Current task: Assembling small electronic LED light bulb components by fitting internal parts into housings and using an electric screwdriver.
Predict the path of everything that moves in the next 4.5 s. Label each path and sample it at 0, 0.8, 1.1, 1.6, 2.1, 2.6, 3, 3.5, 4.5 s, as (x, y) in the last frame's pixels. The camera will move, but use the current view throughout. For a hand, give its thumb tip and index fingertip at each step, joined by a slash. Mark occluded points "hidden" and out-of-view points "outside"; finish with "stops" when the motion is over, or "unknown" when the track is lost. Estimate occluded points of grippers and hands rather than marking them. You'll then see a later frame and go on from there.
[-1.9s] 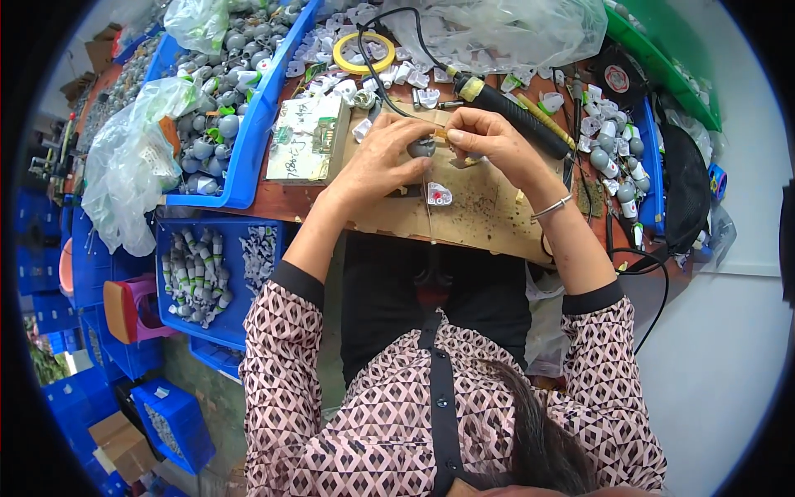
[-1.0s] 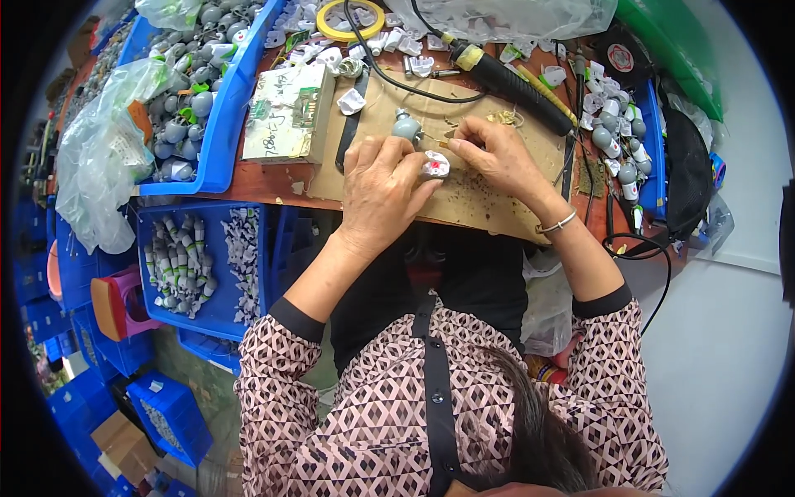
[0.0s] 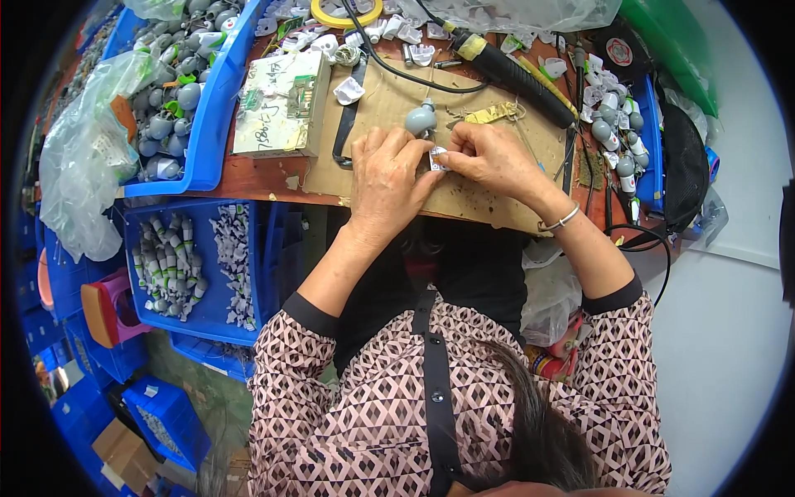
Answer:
white plastic housing with red dot: (439, 159) (436, 142) (432, 142) (428, 143) (426, 143) (430, 149) stops
small grey round bulb part: hidden (461, 170) (468, 166) (463, 167) (460, 151) (448, 143) (445, 143) (448, 145) hidden
left hand: (435, 173)/(429, 149) (429, 155)/(414, 135) (425, 143)/(428, 144) (424, 142)/(425, 143) (423, 144)/(424, 145) (428, 150)/(429, 152) (430, 152)/(431, 153) (431, 154)/(433, 150) (426, 158)/(430, 150)
right hand: (444, 155)/(466, 158) (440, 139)/(443, 142) (444, 132)/(440, 137) (446, 174)/(449, 143) (462, 165)/(458, 139) (451, 148)/(450, 131) (452, 148)/(451, 128) (456, 154)/(453, 136) (445, 157)/(442, 144)

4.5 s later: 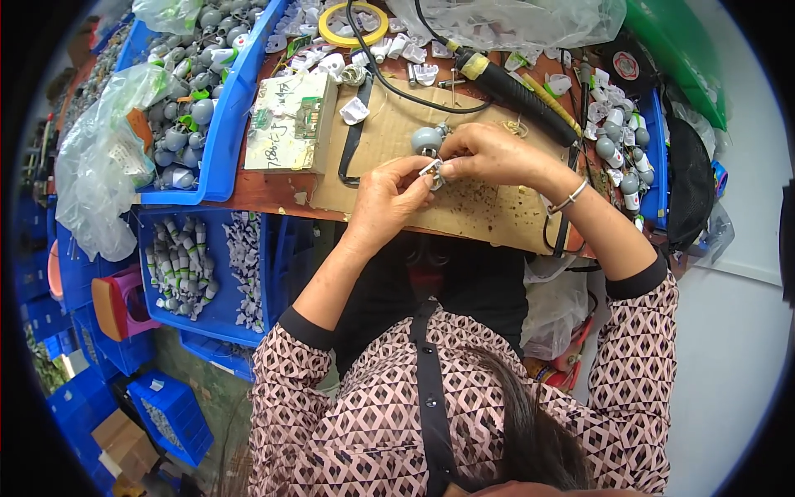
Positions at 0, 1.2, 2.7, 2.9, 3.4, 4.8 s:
black electric screwdriver: (514, 93) (514, 93) (506, 8) (512, 5) (563, 59) (565, 108)
white plastic housing with red dot: (432, 173) (411, 182) (398, 166) stops
large grey round bulb shell: (426, 140) (410, 131) (369, 128) stops
left hand: (428, 176)/(433, 168) (411, 147)/(430, 162) (381, 137)/(405, 138) (381, 137)/(405, 138) (383, 134)/(408, 134) (384, 132)/(412, 135)
right hand: (447, 176)/(445, 162) (419, 169)/(422, 131) outside outside (578, 85)/(585, 3) (603, 163)/(541, 48)

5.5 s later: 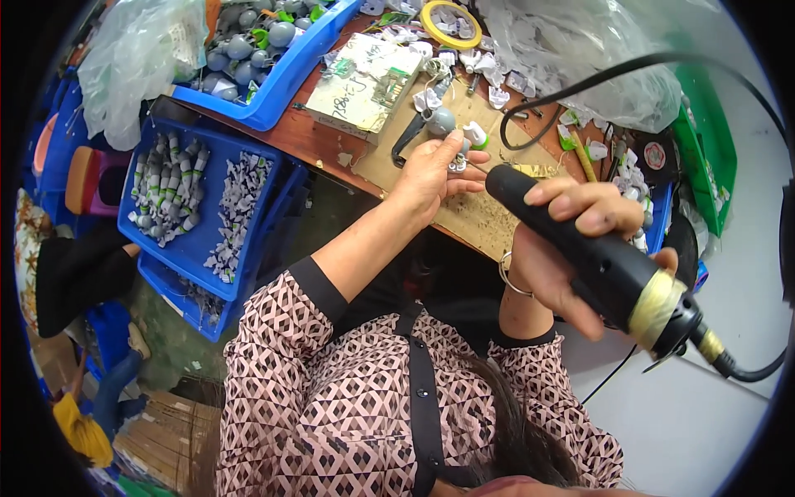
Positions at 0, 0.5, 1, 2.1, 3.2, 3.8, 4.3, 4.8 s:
black electric screwdriver: (596, 258) (547, 287) (523, 292) (643, 166) (661, 181) (646, 174) (662, 174) (659, 182)
right hand: (584, 360)/(686, 258) (531, 388)/(643, 321) (501, 387)/(617, 333) (641, 233)/(606, 82) (650, 247)/(606, 99) (647, 252)/(591, 106) (660, 254)/(636, 86) (658, 265)/(625, 122)

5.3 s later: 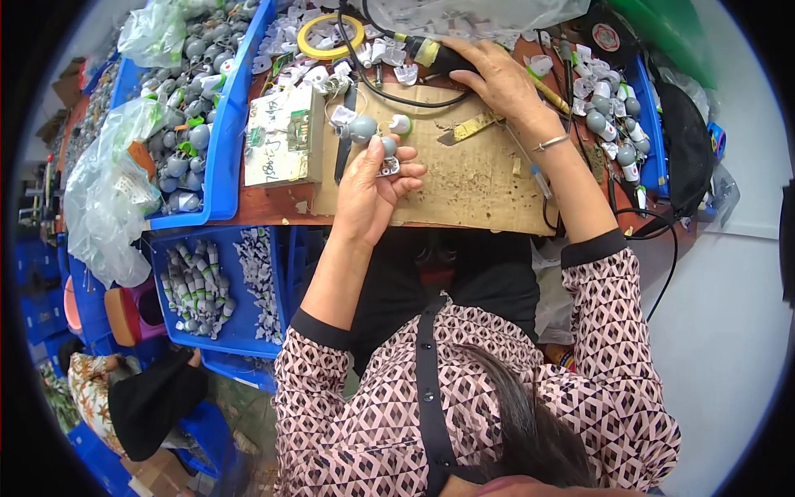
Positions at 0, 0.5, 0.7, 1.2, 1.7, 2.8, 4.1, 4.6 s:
black electric screwdriver: (470, 67) (475, 74) (475, 74) (475, 74) (475, 74) (475, 74) (450, 20) (410, 51)
large grey round bulb shell: (363, 129) (359, 130) (361, 130) (360, 128) (359, 130) (347, 138) (361, 136) (360, 138)
thin blue-handled screwdriver: (535, 171) (469, 178) (440, 181) (430, 176) (429, 181) (431, 191) (492, 151) hidden
right hand: (458, 70)/(454, 40) (505, 153)/(513, 150) (445, 185)/(451, 179) (435, 182)/(442, 177) (432, 182)/(435, 179) (427, 179)/(419, 192) (487, 15)/outside (444, 68)/outside

